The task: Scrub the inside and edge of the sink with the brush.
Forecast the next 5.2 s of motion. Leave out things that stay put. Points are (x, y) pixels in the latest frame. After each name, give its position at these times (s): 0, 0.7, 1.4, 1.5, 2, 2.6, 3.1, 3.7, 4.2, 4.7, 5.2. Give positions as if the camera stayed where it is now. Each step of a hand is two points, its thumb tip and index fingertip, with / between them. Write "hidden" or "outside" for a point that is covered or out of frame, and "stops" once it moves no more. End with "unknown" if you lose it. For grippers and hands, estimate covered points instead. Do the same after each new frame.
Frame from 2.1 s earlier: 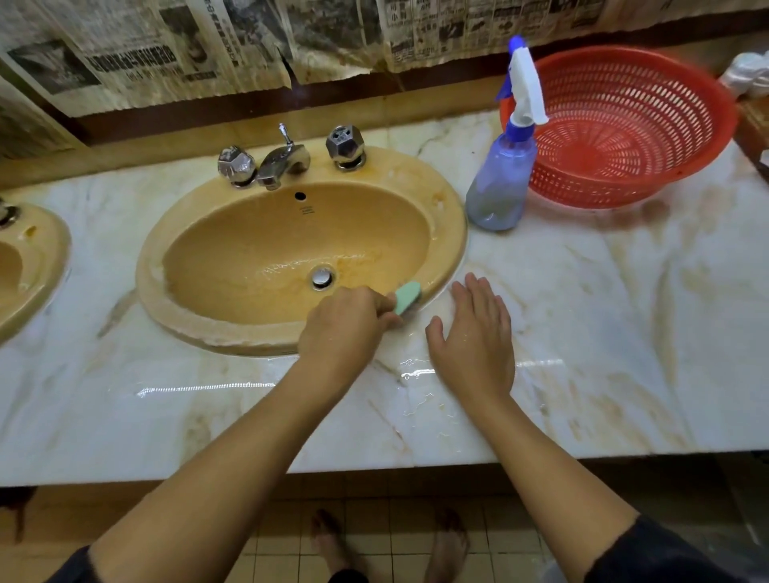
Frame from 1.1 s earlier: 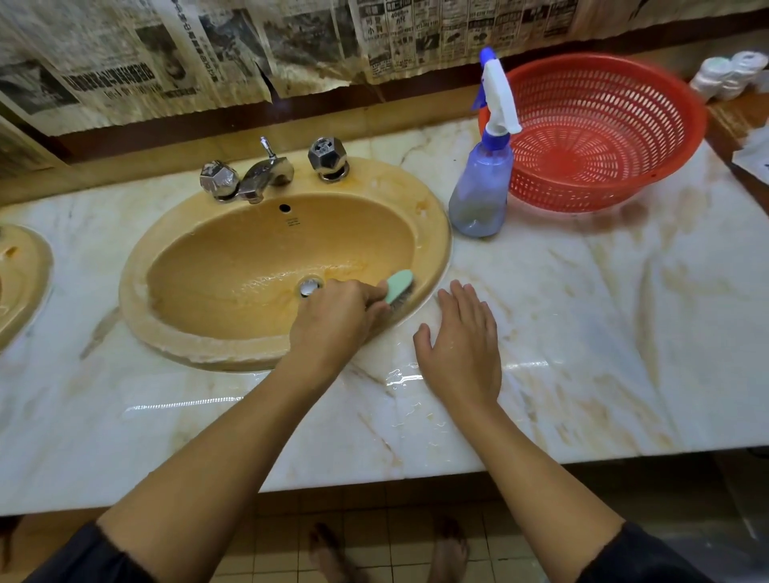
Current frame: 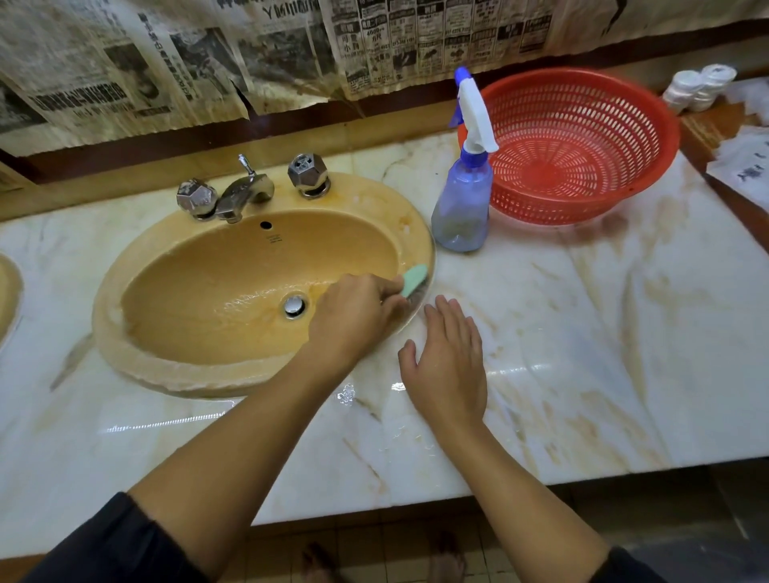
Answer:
mint green scrub brush: (404, 288) (380, 267) (394, 251) (410, 255) (400, 251) (400, 261) (373, 260) (353, 217) (362, 194) (403, 212) (404, 230)
left hand: (400, 292)/(403, 282) (379, 275)/(378, 263) (399, 256)/(399, 251) (404, 259)/(404, 254) (403, 253)/(403, 249) (400, 264)/(398, 265) (370, 260)/(370, 256) (346, 233)/(335, 223) (365, 222)/(349, 208) (270, 198)/(282, 189) (262, 195)/(256, 183)
right hand: (417, 345)/(433, 310) (417, 342)/(433, 308) (415, 341)/(431, 309) (416, 340)/(432, 308) (416, 340)/(432, 307) (413, 338)/(431, 305) (416, 336)/(432, 304) (376, 203)/(376, 229) (362, 188)/(366, 206) (409, 214)/(406, 227) (408, 227)/(410, 244)

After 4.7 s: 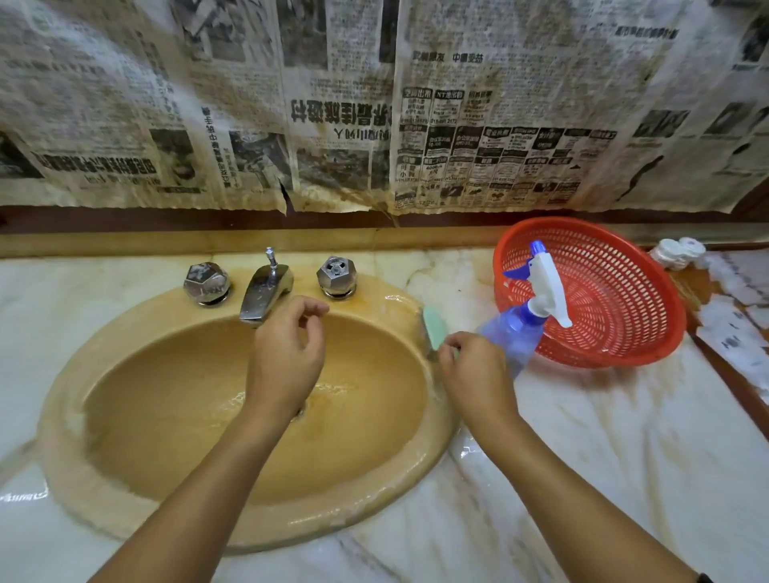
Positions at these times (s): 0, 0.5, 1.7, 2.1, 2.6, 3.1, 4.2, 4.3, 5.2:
mint green scrub brush: (442, 343) (441, 360) (461, 346) (443, 354) (439, 361) (442, 346) (414, 331) (425, 311) (404, 296)
left hand: (312, 317)/(327, 310) (293, 303)/(283, 283) (310, 452)/(302, 426) (315, 455)/(309, 432) (319, 457)/(308, 431) (317, 456)/(306, 430) (315, 456)/(308, 433) (316, 456)/(309, 434) (316, 459)/(314, 439)
right hand: (450, 347)/(443, 357) (446, 359)/(445, 376) (474, 350)/(470, 355) (455, 355)/(451, 366) (457, 358)/(447, 358) (449, 349)/(440, 337) (432, 332)/(423, 335) (432, 321)/(424, 323) (408, 307)/(405, 312)

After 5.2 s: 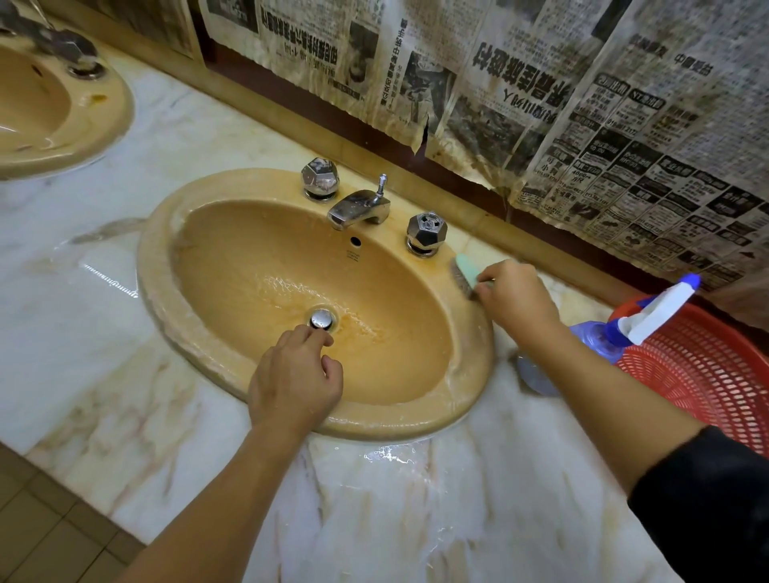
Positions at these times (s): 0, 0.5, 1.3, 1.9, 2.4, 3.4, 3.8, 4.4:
mint green scrub brush: (477, 280) (465, 268) (448, 251) (442, 259) (451, 279) (434, 267) (461, 280) (475, 270)
right hand: (475, 292)/(469, 296) (476, 278)/(465, 281) (455, 256)/(447, 259) (444, 266)/(438, 265) (462, 288)/(452, 276) (444, 275)/(439, 260) (472, 286)/(461, 276) (482, 272)/(469, 272)

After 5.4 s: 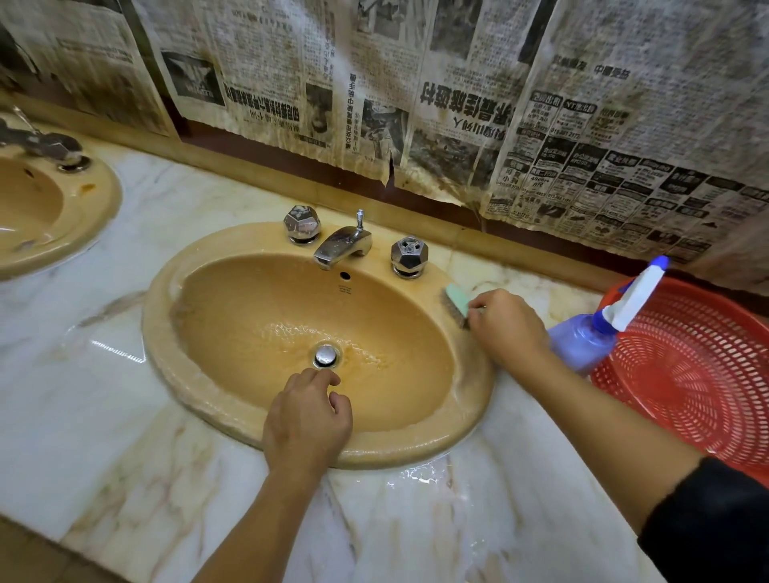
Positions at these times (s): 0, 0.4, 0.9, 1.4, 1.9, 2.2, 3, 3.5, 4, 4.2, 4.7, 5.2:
mint green scrub brush: (467, 310) (444, 286) (419, 275) (402, 273) (398, 289) (398, 285) (377, 264) (411, 293) (440, 276) (434, 262) (438, 259) (433, 251)
left hand: (329, 396)/(336, 384) (316, 325)/(323, 313) (265, 236)/(261, 228) (278, 244)/(272, 226) (278, 244)/(269, 227) (278, 245)/(270, 226) (279, 244)/(271, 225) stops
right hand: (478, 314)/(465, 312) (457, 291)/(443, 293) (423, 295)/(405, 292) (401, 295)/(385, 292) (401, 301)/(409, 287) (398, 297)/(406, 283) (375, 267)/(386, 265) (421, 296)/(414, 304) (452, 270)/(457, 297) (445, 260)/(441, 272) (447, 255)/(438, 257) (445, 249)/(433, 250)

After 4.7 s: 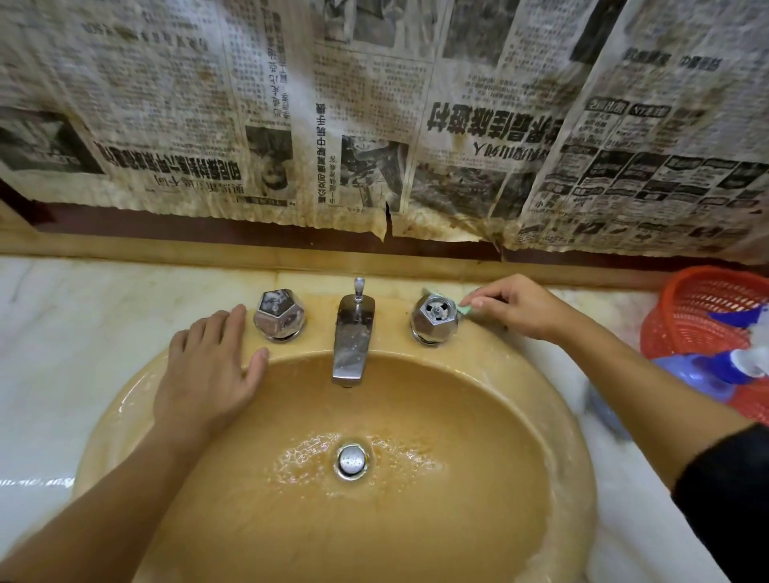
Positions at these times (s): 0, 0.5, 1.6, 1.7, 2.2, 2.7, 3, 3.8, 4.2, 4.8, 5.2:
mint green scrub brush: (463, 309) (451, 298) (397, 339) (394, 328) (398, 343) (431, 333) (443, 321) (448, 331) (431, 311) (420, 297) (416, 286)
right hand: (472, 302)/(461, 305) (466, 293)/(450, 297) (395, 345)/(409, 331) (398, 336)/(404, 332) (403, 354)/(398, 368) (439, 344)/(439, 331) (467, 330)/(452, 344) (466, 337)/(464, 340) (435, 308)/(444, 316) (419, 287)/(414, 294) (418, 280)/(417, 284)

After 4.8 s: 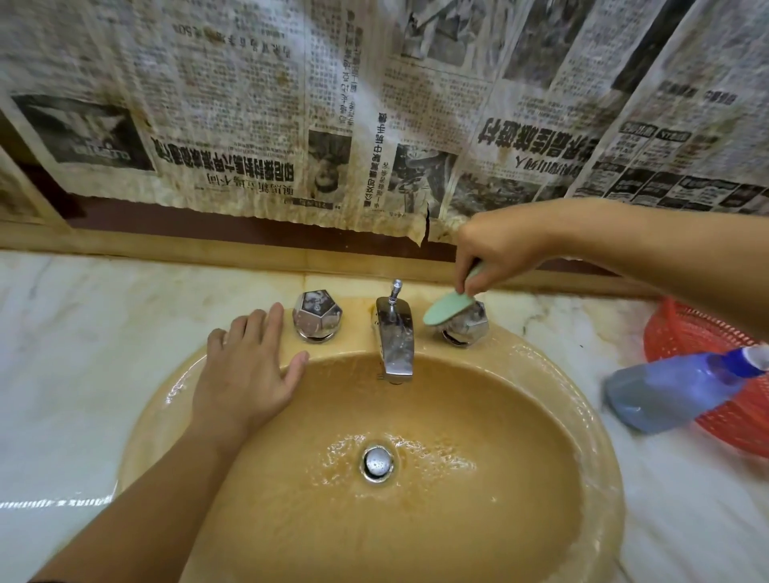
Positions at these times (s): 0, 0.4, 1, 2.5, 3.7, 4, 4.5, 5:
mint green scrub brush: (460, 298) (453, 289) (467, 287) (499, 341) (453, 388) (466, 371) (449, 347) (439, 343)
right hand: (461, 289)/(453, 296) (456, 282)/(453, 287) (480, 277)/(467, 281) (505, 357)/(493, 347) (456, 392)/(461, 370) (460, 392)/(468, 362) (455, 371)/(453, 343) (451, 348)/(443, 347)

